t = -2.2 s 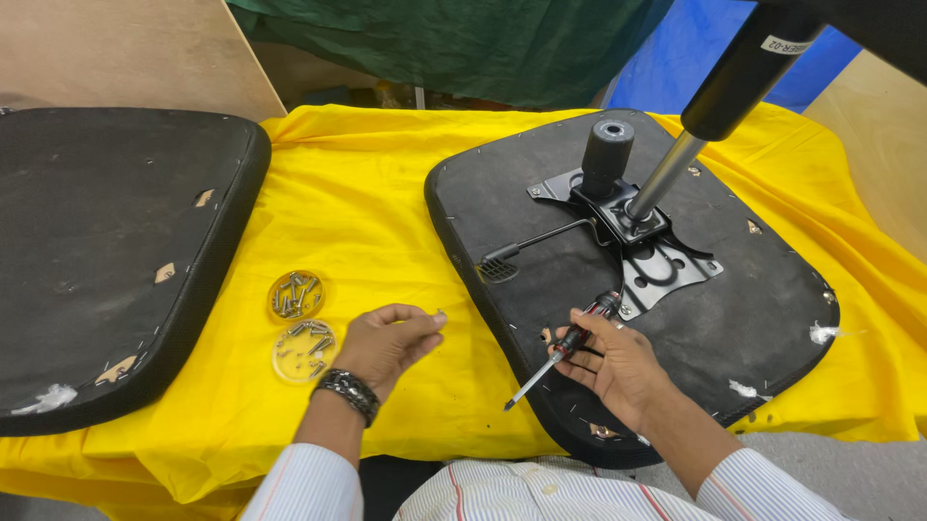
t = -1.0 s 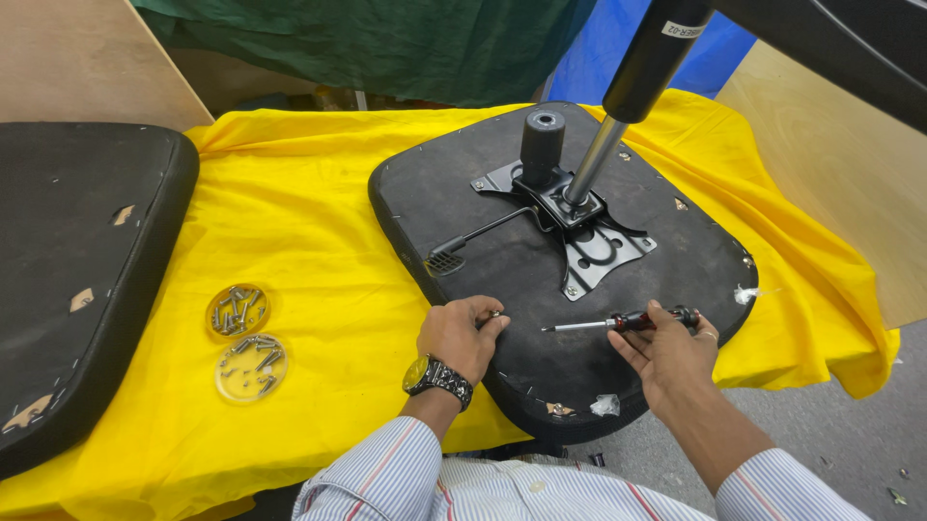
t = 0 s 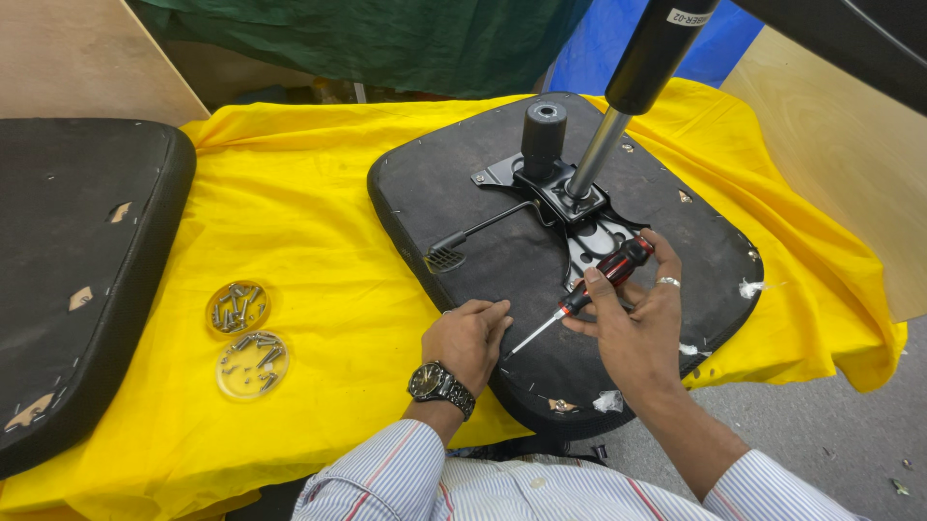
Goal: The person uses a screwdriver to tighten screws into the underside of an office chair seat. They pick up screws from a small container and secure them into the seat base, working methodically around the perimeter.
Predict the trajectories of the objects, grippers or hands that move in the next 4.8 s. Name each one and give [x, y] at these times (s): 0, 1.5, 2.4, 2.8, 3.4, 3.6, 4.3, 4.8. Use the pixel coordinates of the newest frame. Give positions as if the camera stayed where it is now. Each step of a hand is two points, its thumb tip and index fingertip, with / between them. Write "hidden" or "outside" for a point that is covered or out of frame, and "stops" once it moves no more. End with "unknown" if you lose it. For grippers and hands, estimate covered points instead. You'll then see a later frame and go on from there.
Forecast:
red and black screwdriver: [582, 295] [549, 272] [592, 258] [580, 281] [575, 299] [578, 300] [569, 289] [550, 322]
left hand: [507, 319]/[507, 307] [520, 330]/[504, 312] [476, 313]/[473, 307] [491, 334]/[496, 327] [491, 339]/[494, 334] [490, 341]/[493, 336] [482, 337]/[485, 337] [481, 336]/[484, 336]
right hand: [592, 272]/[645, 235] [542, 275]/[590, 214] [596, 244]/[661, 195] [585, 263]/[638, 220] [583, 280]/[626, 241] [589, 279]/[635, 242] [581, 278]/[633, 252] [552, 330]/[593, 306]

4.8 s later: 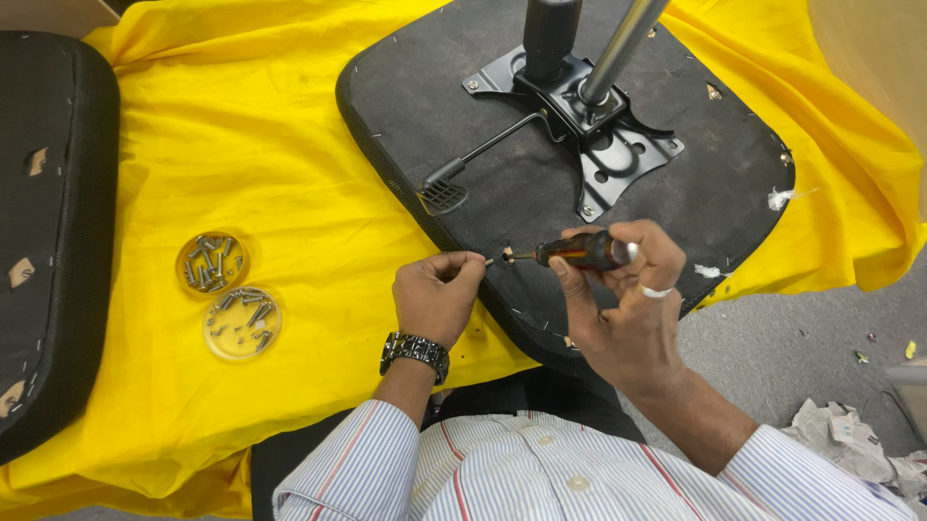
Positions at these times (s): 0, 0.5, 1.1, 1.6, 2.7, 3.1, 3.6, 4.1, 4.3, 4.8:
red and black screwdriver: [559, 253] [524, 222] [577, 217] [534, 238] [540, 235] [582, 189] [590, 213] [590, 222] [592, 223] [604, 217]
silver screw: [488, 262] [489, 262] [483, 270] [476, 276] [455, 290] [438, 286] hidden hidden hidden hidden
left hand: [475, 264]/[477, 263] [477, 260]/[474, 260] [468, 264]/[470, 269] [462, 264]/[465, 274] [441, 272]/[459, 281] [424, 272]/[437, 273] [448, 258]/[461, 285] [476, 241]/[451, 278] [476, 238]/[463, 269] [480, 247]/[459, 274]
right hand: [561, 260]/[613, 233] [511, 236]/[531, 196] [579, 208]/[632, 164] [527, 246]/[546, 203] [539, 235]/[566, 189] [590, 179]/[633, 125] [601, 202]/[648, 154] [607, 206]/[653, 165] [611, 203]/[656, 165] [624, 205]/[677, 169]

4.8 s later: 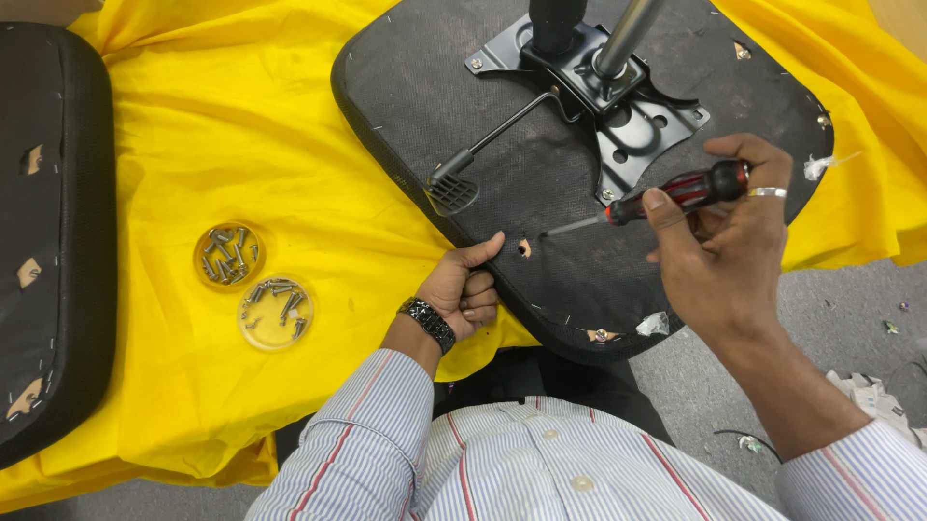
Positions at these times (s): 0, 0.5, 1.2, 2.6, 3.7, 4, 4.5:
red and black screwdriver: [633, 208] [634, 203] [634, 217] [557, 238] [561, 234] [548, 250] [533, 285]
left hand: [498, 235]/[477, 264] [501, 239]/[472, 270] [494, 242]/[466, 281] [497, 245]/[476, 275] [493, 243]/[465, 278] [492, 242]/[468, 277] [492, 242]/[486, 271]
right hand: [656, 195]/[718, 155] [660, 187]/[721, 152] [655, 203]/[713, 162] [552, 247]/[582, 215] [561, 236]/[602, 190] [545, 265]/[574, 235] [534, 323]/[524, 303]

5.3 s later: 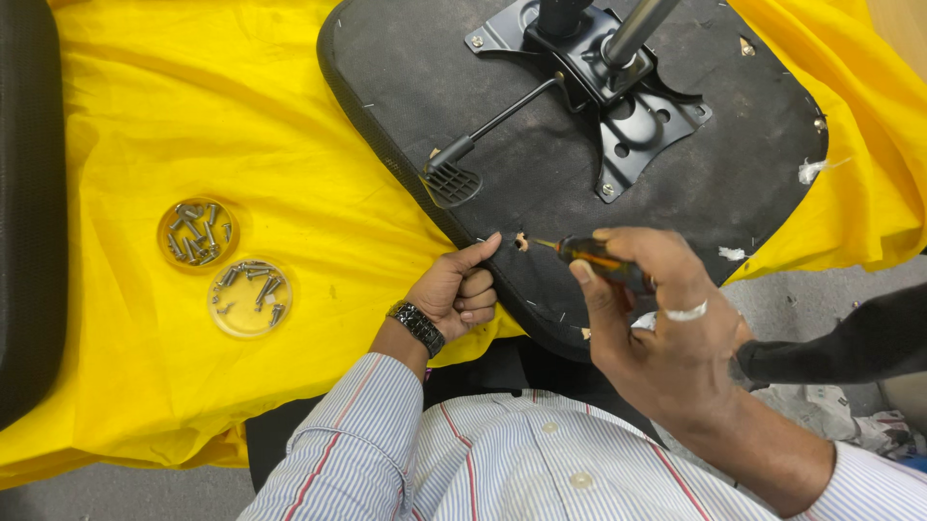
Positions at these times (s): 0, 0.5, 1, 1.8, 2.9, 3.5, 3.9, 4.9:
red and black screwdriver: [579, 250] [563, 241] [563, 241] [596, 234] [681, 220] [647, 233] [612, 245] [574, 261]
left hand: [491, 237]/[465, 269] [491, 237]/[478, 261] [491, 238]/[464, 268] [490, 233]/[460, 271] [489, 233]/[458, 270] [487, 217]/[448, 264] [498, 230]/[465, 269] [502, 230]/[467, 267]
right hand: [579, 270]/[621, 244] [557, 250]/[588, 212] [561, 244]/[594, 202] [606, 230]/[670, 183] [705, 210]/[776, 183] [672, 221]/[736, 189] [624, 255]/[681, 220] [554, 284]/[569, 278]

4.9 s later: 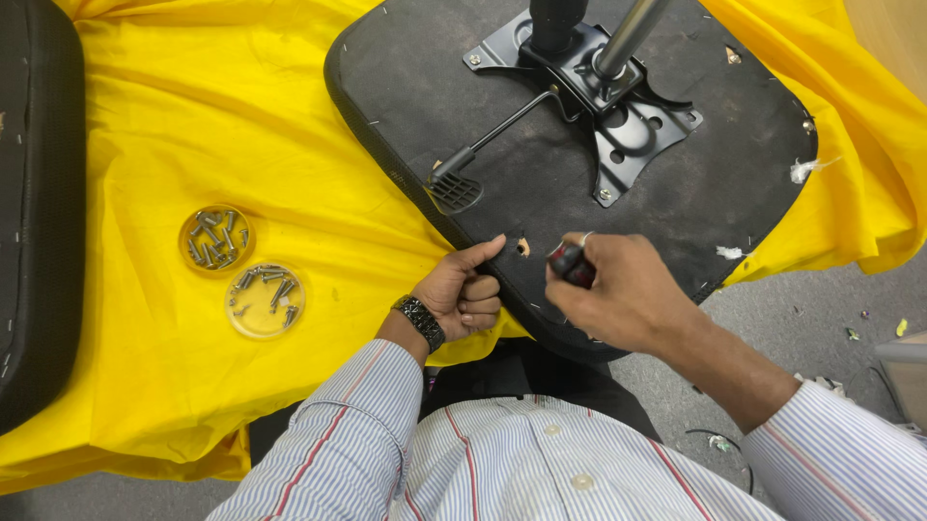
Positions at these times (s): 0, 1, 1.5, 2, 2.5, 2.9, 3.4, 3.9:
red and black screwdriver: [566, 262] [516, 317] [486, 314] [494, 256] [628, 193] [578, 225] [571, 220] [600, 209]
left hand: [498, 237]/[466, 273] [493, 237]/[484, 275] [491, 239]/[501, 267] [495, 237]/[470, 270] [494, 237]/[465, 273] [495, 238]/[456, 276] [497, 238]/[463, 275] [495, 239]/[464, 277]
right hand: [548, 285]/[563, 280] [473, 353]/[484, 310] [462, 344]/[461, 301] [451, 260]/[475, 248] [638, 130]/[643, 168] [560, 196]/[578, 213] [533, 195]/[558, 219] [606, 159]/[606, 191]

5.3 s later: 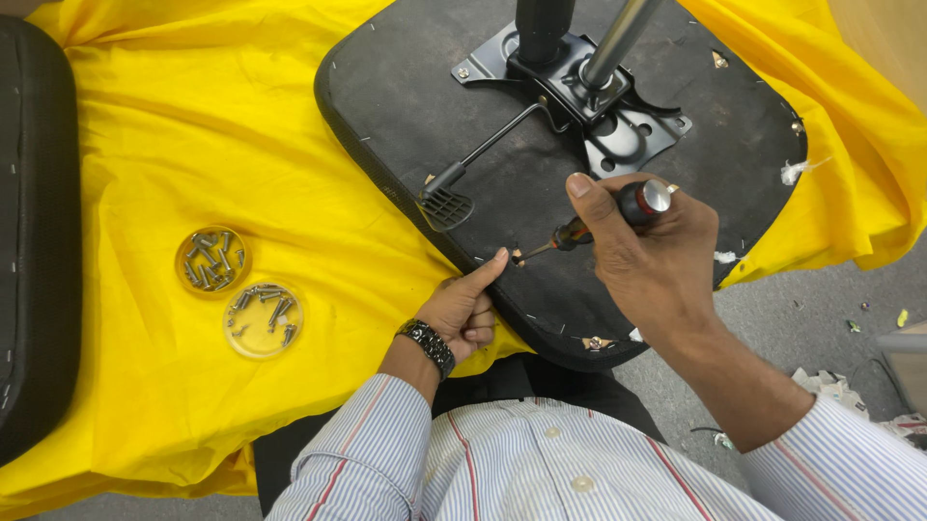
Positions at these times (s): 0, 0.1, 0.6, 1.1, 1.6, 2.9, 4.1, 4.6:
red and black screwdriver: [577, 232] [577, 230] [571, 216] [635, 222] [638, 226] [574, 214] [655, 213] [669, 213]
left hand: [506, 250]/[480, 285] [509, 254]/[486, 282] [510, 258]/[492, 280] [513, 267]/[478, 284] [517, 271]/[478, 280] [517, 274]/[475, 287] [482, 246]/[448, 260] [476, 257]/[478, 234]
right hand: [579, 184]/[581, 210] [584, 182]/[583, 205] [562, 160]/[576, 202] [673, 151]/[666, 197] [678, 153]/[669, 198] [572, 154]/[585, 209] [699, 145]/[681, 189] [721, 138]/[701, 185]

